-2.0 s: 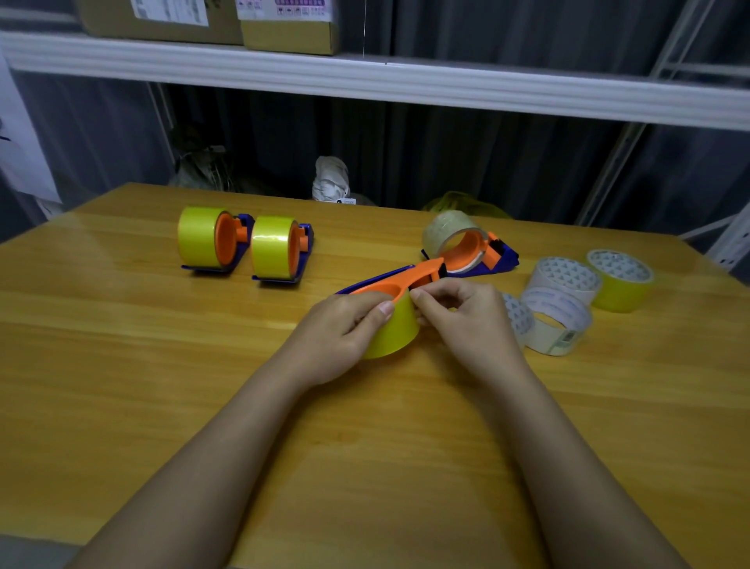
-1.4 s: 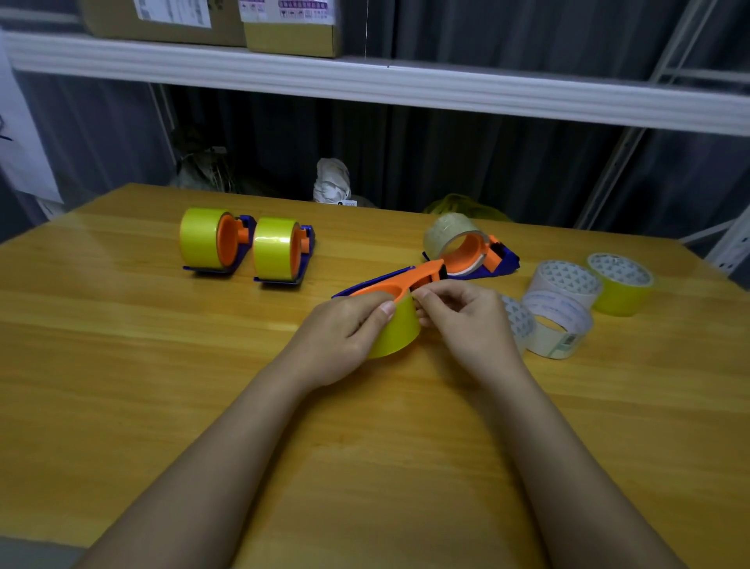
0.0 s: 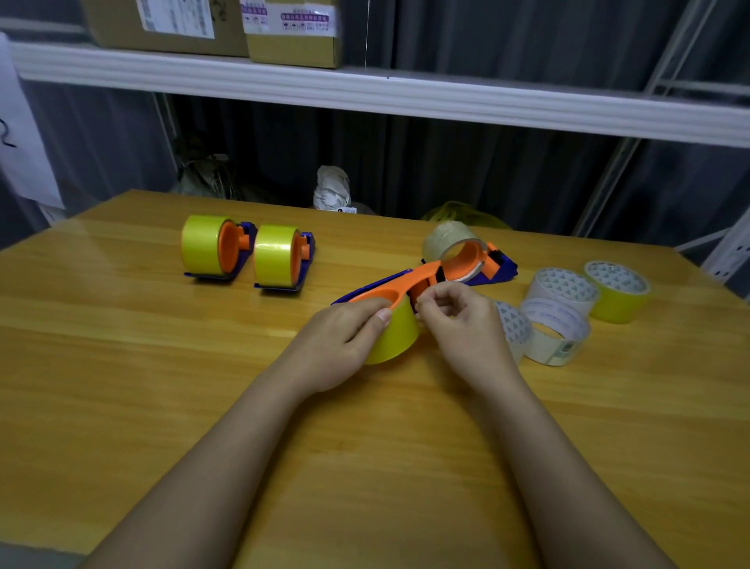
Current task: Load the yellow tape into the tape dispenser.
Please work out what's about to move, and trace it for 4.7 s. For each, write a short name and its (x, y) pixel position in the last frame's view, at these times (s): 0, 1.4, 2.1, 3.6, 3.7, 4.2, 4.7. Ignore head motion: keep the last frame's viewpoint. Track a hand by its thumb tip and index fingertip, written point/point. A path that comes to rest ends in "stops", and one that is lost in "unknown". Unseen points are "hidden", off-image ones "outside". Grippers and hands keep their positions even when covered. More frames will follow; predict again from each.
orange and blue dispenser with yellow tape: (390, 307) (389, 305) (388, 304) (390, 292) (392, 292) (390, 289) (401, 292)
left hand: (390, 310)/(401, 318) (397, 307)/(399, 304) (400, 311)/(399, 300) (396, 301)/(393, 293) (398, 303)/(395, 294) (394, 297)/(392, 288) (400, 302)/(403, 294)
right hand: (421, 298)/(416, 300) (406, 302)/(402, 303) (411, 304)/(407, 310) (410, 297)/(404, 299) (414, 298)/(408, 302) (406, 298)/(404, 294) (428, 294)/(420, 299)

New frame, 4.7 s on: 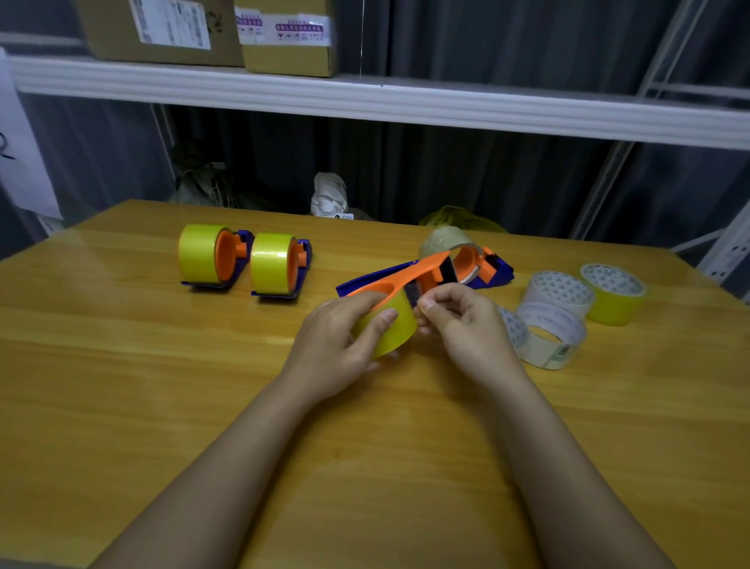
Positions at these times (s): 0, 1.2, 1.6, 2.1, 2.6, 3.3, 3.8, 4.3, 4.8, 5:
left hand: (395, 308)/(398, 300) (392, 307)/(389, 308) (396, 307)/(395, 302) (393, 303)/(394, 298) (390, 314)/(398, 288) (375, 298)/(383, 282) (376, 285)/(367, 301) (397, 302)/(381, 310) (393, 300)/(367, 322) (374, 280)/(352, 313)
right hand: (424, 300)/(416, 305) (406, 302)/(398, 307) (395, 302)/(392, 306) (393, 311)/(395, 304) (401, 299)/(401, 304) (466, 272)/(465, 284) (451, 277)/(453, 289) (463, 277)/(467, 293) (463, 274)/(468, 286) (462, 276)/(462, 287)

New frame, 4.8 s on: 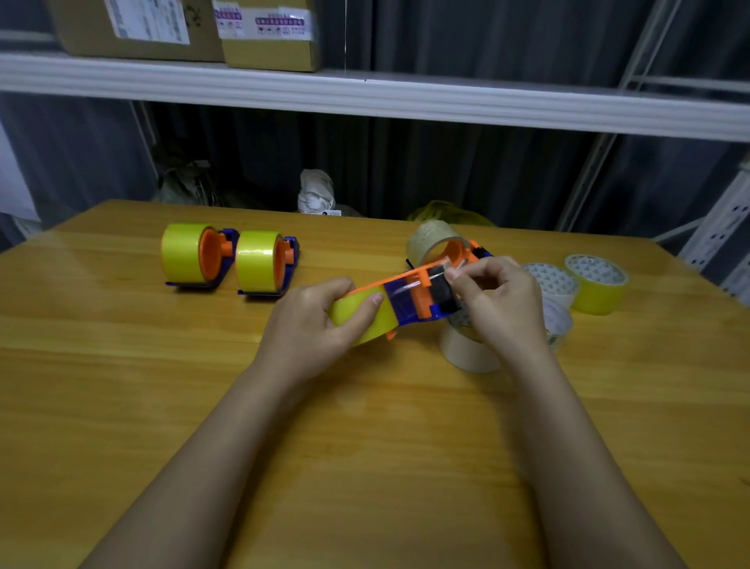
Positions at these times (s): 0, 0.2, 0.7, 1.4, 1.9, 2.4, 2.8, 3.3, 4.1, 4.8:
orange and blue dispenser with yellow tape: (391, 302) (384, 299) (388, 302) (376, 298) (379, 300) (375, 298) (375, 298) (370, 295) stops
left hand: (379, 295)/(354, 319) (360, 276)/(339, 310) (358, 284)/(368, 281) (345, 270)/(348, 250) (349, 281)/(347, 247) (334, 280)/(350, 258) (349, 277)/(344, 259) (335, 272)/(345, 258) (342, 275)/(345, 260) (359, 279)/(343, 269)
right hand: (449, 267)/(454, 279) (448, 269)/(448, 280) (463, 269)/(460, 278) (440, 261)/(435, 268) (455, 271)/(443, 279) (452, 264)/(446, 273) (452, 273)/(440, 277) (447, 265)/(443, 275) (444, 280)/(429, 284) (447, 254)/(437, 266)

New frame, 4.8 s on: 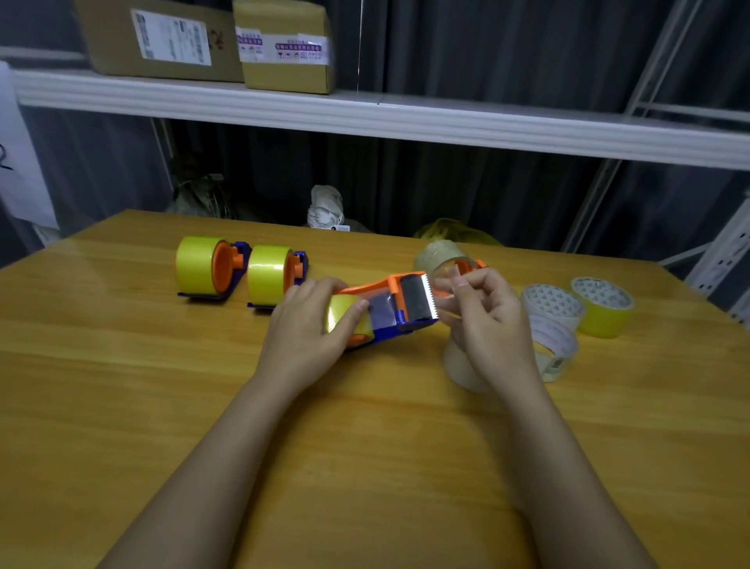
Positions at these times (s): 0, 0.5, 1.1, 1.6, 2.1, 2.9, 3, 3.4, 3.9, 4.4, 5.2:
orange and blue dispenser with yellow tape: (374, 310) (369, 307) (354, 296) (361, 300) (364, 303) (367, 303) (367, 302) (369, 302) (371, 301) (377, 301) (371, 286)
left hand: (368, 297)/(352, 287) (353, 291)/(346, 286) (337, 284)/(327, 278) (343, 287)/(333, 282) (346, 288)/(336, 282) (351, 289)/(340, 283) (349, 289)/(342, 283) (352, 288)/(341, 282) (352, 288)/(345, 281) (354, 287)/(350, 279) (340, 275)/(342, 268)
right hand: (454, 276)/(445, 288) (456, 287)/(459, 275) (454, 280)/(449, 277) (434, 290)/(428, 286) (435, 289)/(428, 286) (448, 290)/(442, 282) (447, 289)/(441, 281) (440, 286)/(440, 279) (442, 288)/(434, 279) (442, 289)/(435, 283) (458, 274)/(442, 266)

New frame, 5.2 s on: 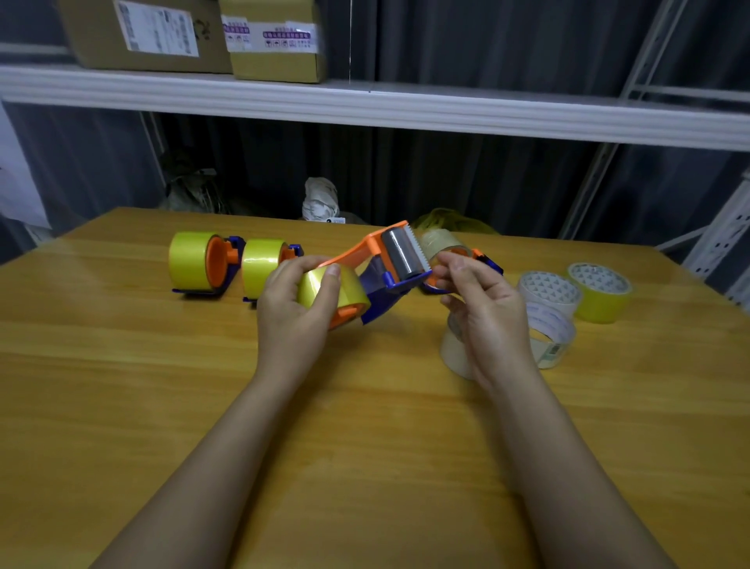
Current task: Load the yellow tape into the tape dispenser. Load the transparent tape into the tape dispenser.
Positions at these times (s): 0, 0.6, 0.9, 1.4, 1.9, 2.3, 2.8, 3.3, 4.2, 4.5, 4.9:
orange and blue dispenser with yellow tape: (363, 276) (360, 276) (353, 270) (353, 272) (347, 266) stops
orange and blue dispenser with transparent tape: (452, 252) (452, 252) (452, 252) (452, 252) (461, 256) (471, 264) (455, 267) (396, 321) (415, 350) (412, 363) (413, 370)
clear tape roll with dotted core: (457, 352) (457, 352) (457, 352) (457, 352) (457, 352) (481, 351) (527, 332) (544, 340) stops
clear tape roll with barcode label: (548, 336) (548, 336) (548, 336) (548, 336) (548, 336) (564, 329) (610, 349) stops
left hand: (333, 266)/(335, 259) (326, 258)/(329, 258) (356, 280)/(325, 245) (375, 240)/(335, 237) (456, 245)/(423, 202) (457, 256)/(430, 227) (433, 257)/(408, 225) (384, 264)/(392, 236) (399, 346)/(404, 328) (394, 345)/(401, 330) (394, 355)/(403, 343)
right hand: (453, 262)/(437, 255) (440, 281)/(425, 268) (455, 278)/(451, 255) (461, 274)/(453, 252) (465, 283)/(466, 269) (471, 331)/(478, 303) (502, 291)/(513, 261) (392, 330)/(401, 280) (417, 333)/(410, 305) (419, 342)/(409, 315) (416, 354)/(410, 330)

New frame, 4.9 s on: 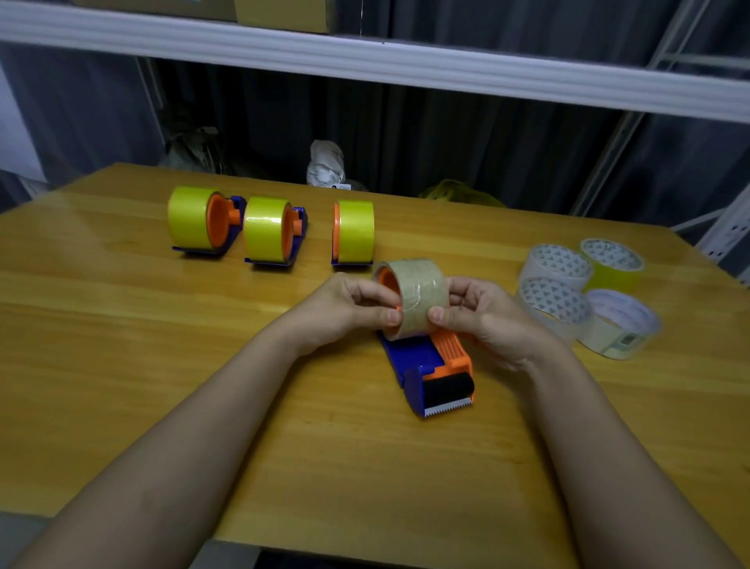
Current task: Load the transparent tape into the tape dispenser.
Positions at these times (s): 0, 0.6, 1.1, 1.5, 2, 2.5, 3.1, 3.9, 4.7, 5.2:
orange and blue dispenser with transparent tape: (422, 331) (416, 341) (410, 327) (396, 288) (401, 276) (405, 272) (418, 280) (420, 290) stops
left hand: (400, 320)/(410, 308) (394, 327)/(408, 320) (403, 318)/(403, 305) (405, 288)/(405, 276) (410, 286)/(418, 275) (407, 282)/(416, 271) (425, 284)/(434, 265) (388, 260)/(391, 248) (387, 273)/(374, 235) (391, 268)/(375, 241)
right hand: (423, 320)/(416, 296) (423, 334)/(406, 305) (416, 318)/(414, 291) (403, 283)/(418, 241) (405, 275)/(426, 238) (403, 278)/(431, 236) (423, 273)/(442, 242) (432, 272)/(429, 251) (424, 294)/(428, 247) (415, 301)/(430, 245)

